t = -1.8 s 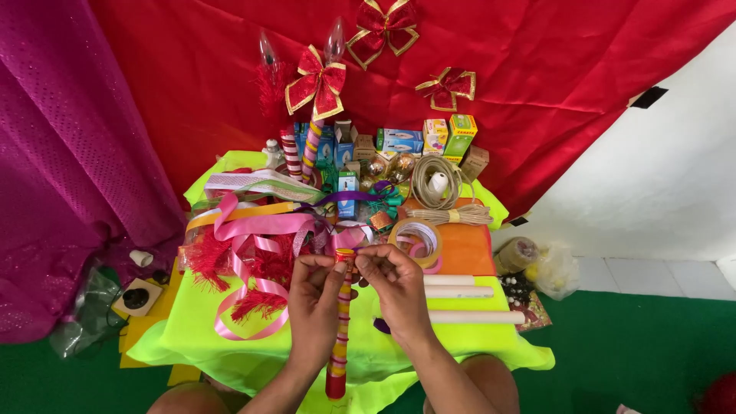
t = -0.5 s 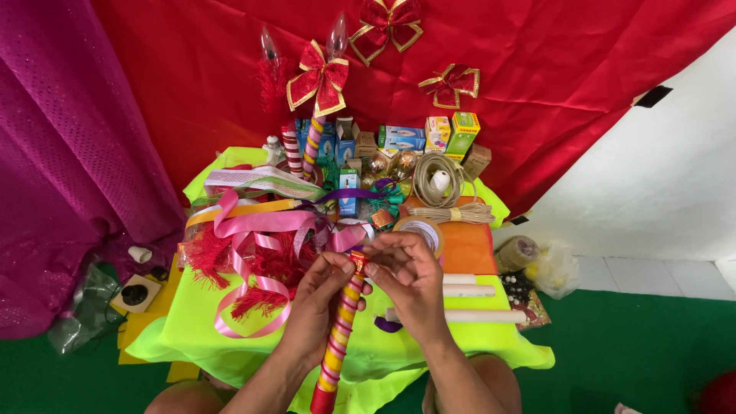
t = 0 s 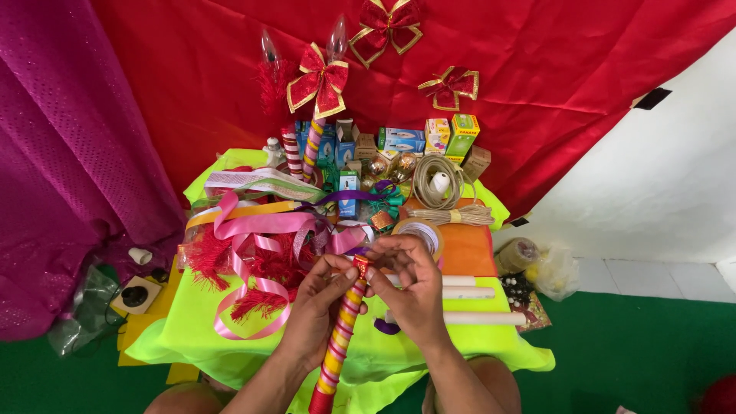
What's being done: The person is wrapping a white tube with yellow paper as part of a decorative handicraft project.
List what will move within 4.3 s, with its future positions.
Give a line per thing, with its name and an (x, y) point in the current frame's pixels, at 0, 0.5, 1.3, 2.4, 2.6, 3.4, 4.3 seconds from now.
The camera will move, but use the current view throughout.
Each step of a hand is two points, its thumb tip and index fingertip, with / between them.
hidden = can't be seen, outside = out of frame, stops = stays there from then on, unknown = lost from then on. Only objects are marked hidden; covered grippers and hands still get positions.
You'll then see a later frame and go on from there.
yellow tube with pink spiral and red ends: (342, 334) (339, 338) (338, 337) (339, 332) (341, 330) (348, 296) (349, 293)
left hand: (350, 273)/(353, 271) (360, 285)/(355, 275) (365, 287)/(356, 280) (367, 288)/(355, 278) (369, 290)/(356, 279) (370, 289)/(362, 276) (366, 289)/(364, 283)

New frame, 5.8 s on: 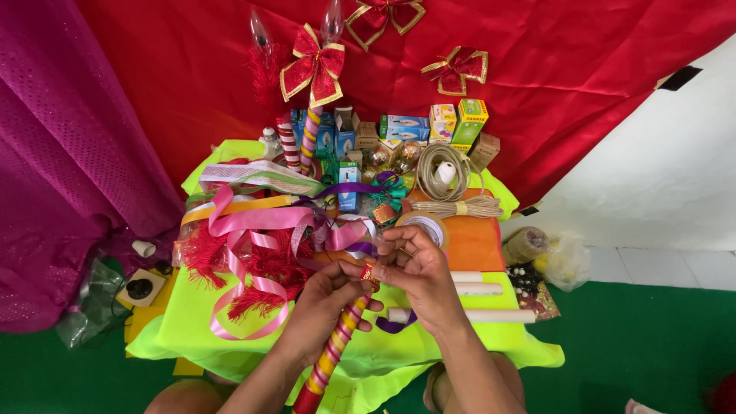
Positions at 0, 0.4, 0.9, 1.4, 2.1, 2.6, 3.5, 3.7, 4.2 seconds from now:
yellow tube with pink spiral and red ends: (338, 340) (335, 339) (334, 330) (334, 321) (334, 317) stops
left hand: (363, 285)/(366, 274) (362, 284)/(364, 275) (355, 277)/(352, 268) (351, 272)/(345, 263) (348, 270)/(340, 259) (348, 270)/(340, 259) (353, 273)/(343, 260) stops
right hand: (378, 273)/(385, 237) (379, 271)/(386, 236) (382, 262)/(381, 242) (366, 267)/(369, 250) stops

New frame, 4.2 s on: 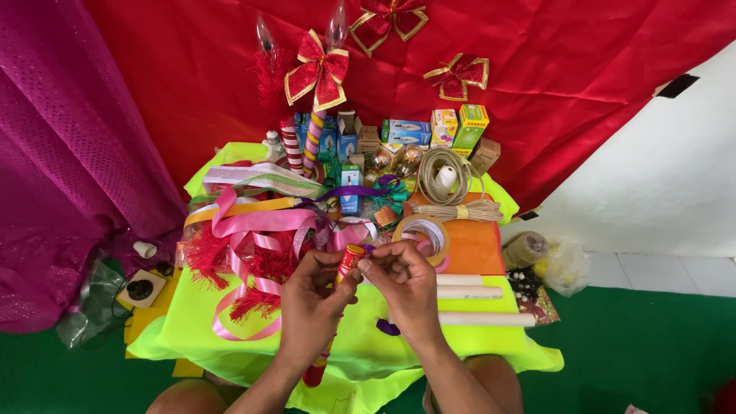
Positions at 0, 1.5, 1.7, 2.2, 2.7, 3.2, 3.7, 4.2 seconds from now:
yellow tube with pink spiral and red ends: (335, 315) (339, 324) (338, 329) (348, 307) (343, 351) (344, 347) (347, 334) (350, 329)
left hand: (357, 279)/(348, 264) (354, 278)/(356, 269) (358, 285)/(360, 277) (366, 299)/(362, 284) (376, 309)/(376, 304) (369, 292)/(376, 288) (362, 278)/(374, 277) (362, 277)/(372, 281)
right hand: (365, 269)/(371, 256) (365, 279)/(371, 244) (370, 290)/(372, 270) (375, 298)/(372, 285) (383, 304)/(394, 302) (383, 290)/(388, 293) (387, 273)/(380, 276) (380, 281)/(383, 282)

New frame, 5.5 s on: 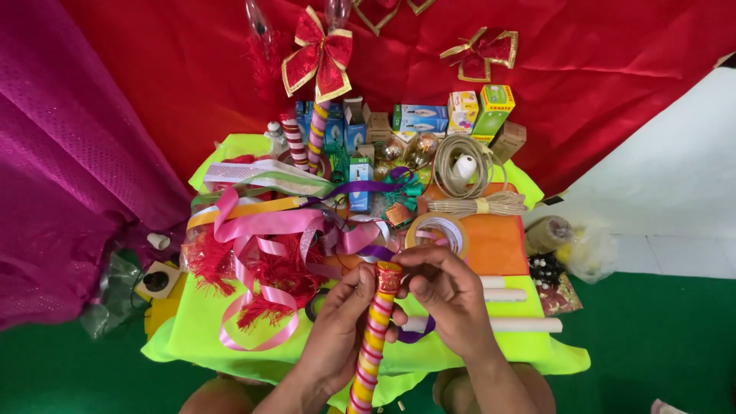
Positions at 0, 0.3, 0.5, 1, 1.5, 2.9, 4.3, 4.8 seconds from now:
yellow tube with pink spiral and red ends: (373, 342) (371, 342) (368, 339) (365, 335) (335, 308) (369, 335) (260, 169) (212, 84)
left hand: (365, 273)/(390, 276) (366, 274)/(386, 276) (362, 270)/(377, 269) (349, 254)/(369, 254) (294, 228)/(334, 226) (372, 305)/(349, 241) (260, 160)/(259, 154) (222, 94)/(213, 78)
right hand: (414, 284)/(405, 263) (393, 296)/(391, 262) (394, 290)/(391, 254) (394, 274)/(389, 260) (353, 327)/(344, 315) (365, 340)/(377, 305) (351, 275)/(356, 268) (351, 278)/(353, 272)

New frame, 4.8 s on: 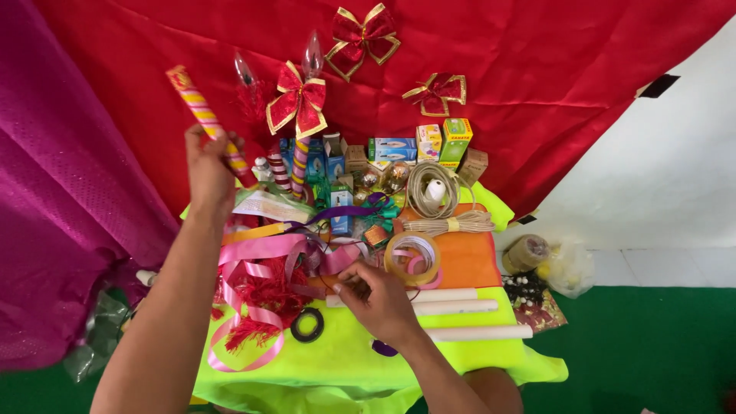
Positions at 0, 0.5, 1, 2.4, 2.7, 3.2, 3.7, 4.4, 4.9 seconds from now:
yellow tube with pink spiral and red ends: (213, 129) (241, 139) (249, 142) (271, 153) (285, 161) stops
red and white striped candle with tassel and bulb: (267, 137) (267, 137) (267, 137) (240, 143) (254, 136) (254, 139) (247, 142) (261, 142) (259, 143)
left hand: (221, 136)/(213, 123) (248, 148)/(244, 136) (258, 158)/(253, 143) (284, 166)/(263, 159) (293, 172)/(273, 155) (293, 177)/(274, 166) (285, 185)/(270, 168) (283, 191)/(277, 171) (371, 303)/(357, 255)
right hand: (339, 291)/(341, 286) (336, 292)/(339, 286) (334, 296)/(337, 287) (335, 299)/(337, 289) (335, 299)/(336, 291) (337, 294)/(340, 288) (345, 290)/(343, 285) (343, 292)/(343, 287) (395, 254)/(386, 235)

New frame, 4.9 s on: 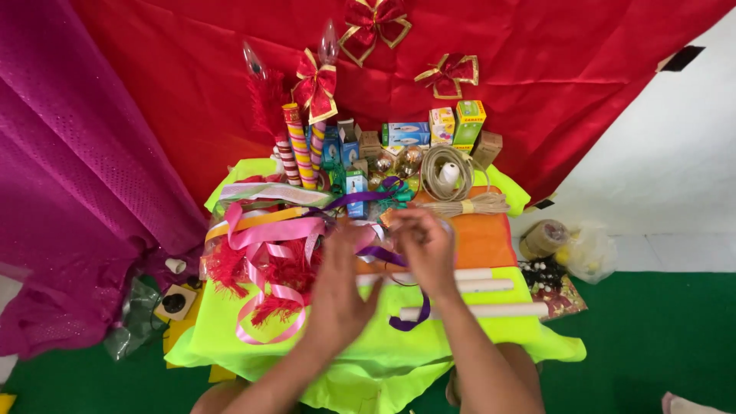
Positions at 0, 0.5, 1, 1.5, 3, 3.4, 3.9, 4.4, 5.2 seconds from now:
plain white tube: (474, 310) (474, 310) (471, 311) (414, 279) (348, 250) (395, 264) (385, 244) (375, 235) (397, 236)
purple satin ribbon: (419, 292) (408, 274) (297, 270) (323, 248) stops
left hand: (381, 278)/(367, 231) (416, 314)/(422, 300) (302, 277)/(276, 260) (388, 302)/(381, 269) (341, 241)/(370, 237) (330, 250)/(348, 242) (289, 247)/(278, 230) (149, 287)/(150, 278) (239, 357)/(223, 343)
right hand: (405, 234)/(395, 215) (439, 250)/(438, 241) (435, 322)/(425, 304) (409, 290)/(407, 274) (362, 252)/(352, 263) (365, 291)/(371, 257) (398, 254)/(390, 227) (384, 255)/(375, 233) (386, 250)/(374, 229)

